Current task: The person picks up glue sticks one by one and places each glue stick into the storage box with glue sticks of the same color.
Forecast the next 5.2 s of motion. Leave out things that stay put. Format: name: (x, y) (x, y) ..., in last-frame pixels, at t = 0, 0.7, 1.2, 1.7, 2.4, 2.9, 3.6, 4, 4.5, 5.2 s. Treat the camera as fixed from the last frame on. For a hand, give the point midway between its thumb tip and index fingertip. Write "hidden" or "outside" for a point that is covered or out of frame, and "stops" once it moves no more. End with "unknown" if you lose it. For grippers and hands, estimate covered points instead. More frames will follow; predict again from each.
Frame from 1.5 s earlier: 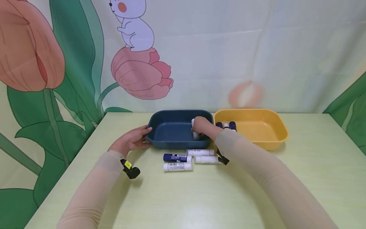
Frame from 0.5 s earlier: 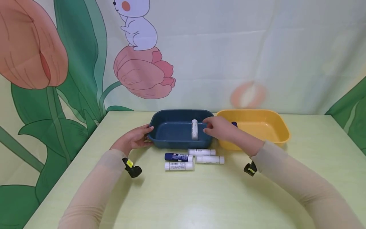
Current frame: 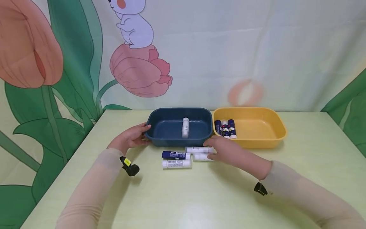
white glue stick: (204, 157) (204, 157) (204, 157) (206, 156) (205, 134) (199, 119) (193, 127) stops
right hand: (199, 148) (198, 153) (199, 152) (200, 153) (198, 132) (193, 119) (189, 125) (186, 129) (187, 124) (192, 143)

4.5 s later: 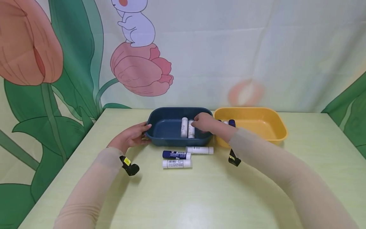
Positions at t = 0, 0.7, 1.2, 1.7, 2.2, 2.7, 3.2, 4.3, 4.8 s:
white glue stick: (200, 150) (200, 150) (200, 150) (195, 150) (195, 149) (198, 151) (202, 143) (201, 118) (202, 126)
right hand: (188, 124) (193, 143) (192, 148) (193, 146) (193, 146) (195, 149) (196, 140) (193, 113) (193, 121)

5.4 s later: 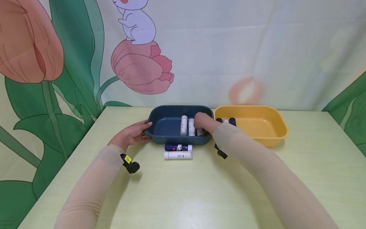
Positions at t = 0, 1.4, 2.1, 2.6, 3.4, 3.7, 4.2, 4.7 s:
white glue stick: (178, 155) (178, 155) (177, 154) (176, 154) (179, 160) (187, 157) (202, 129) (201, 117)
right hand: (192, 123) (180, 149) (173, 152) (172, 149) (177, 156) (182, 153) (193, 125) (194, 116)

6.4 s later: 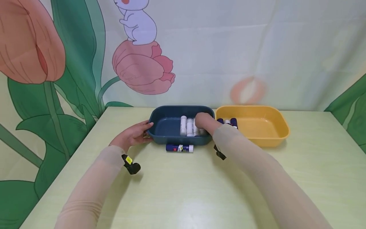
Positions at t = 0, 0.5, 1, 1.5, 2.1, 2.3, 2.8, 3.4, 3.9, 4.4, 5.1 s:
dark blue glue stick: (180, 148) (180, 148) (180, 148) (178, 148) (178, 147) (177, 148) (177, 148) (182, 149) (203, 153) (228, 151) (248, 128)

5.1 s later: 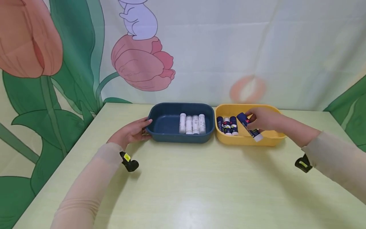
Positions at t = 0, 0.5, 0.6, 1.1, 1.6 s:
dark blue glue stick: (249, 127) (248, 118) (247, 118) (245, 122) (242, 125)
right hand: (234, 122) (234, 114) (233, 115) (231, 120) (230, 124)

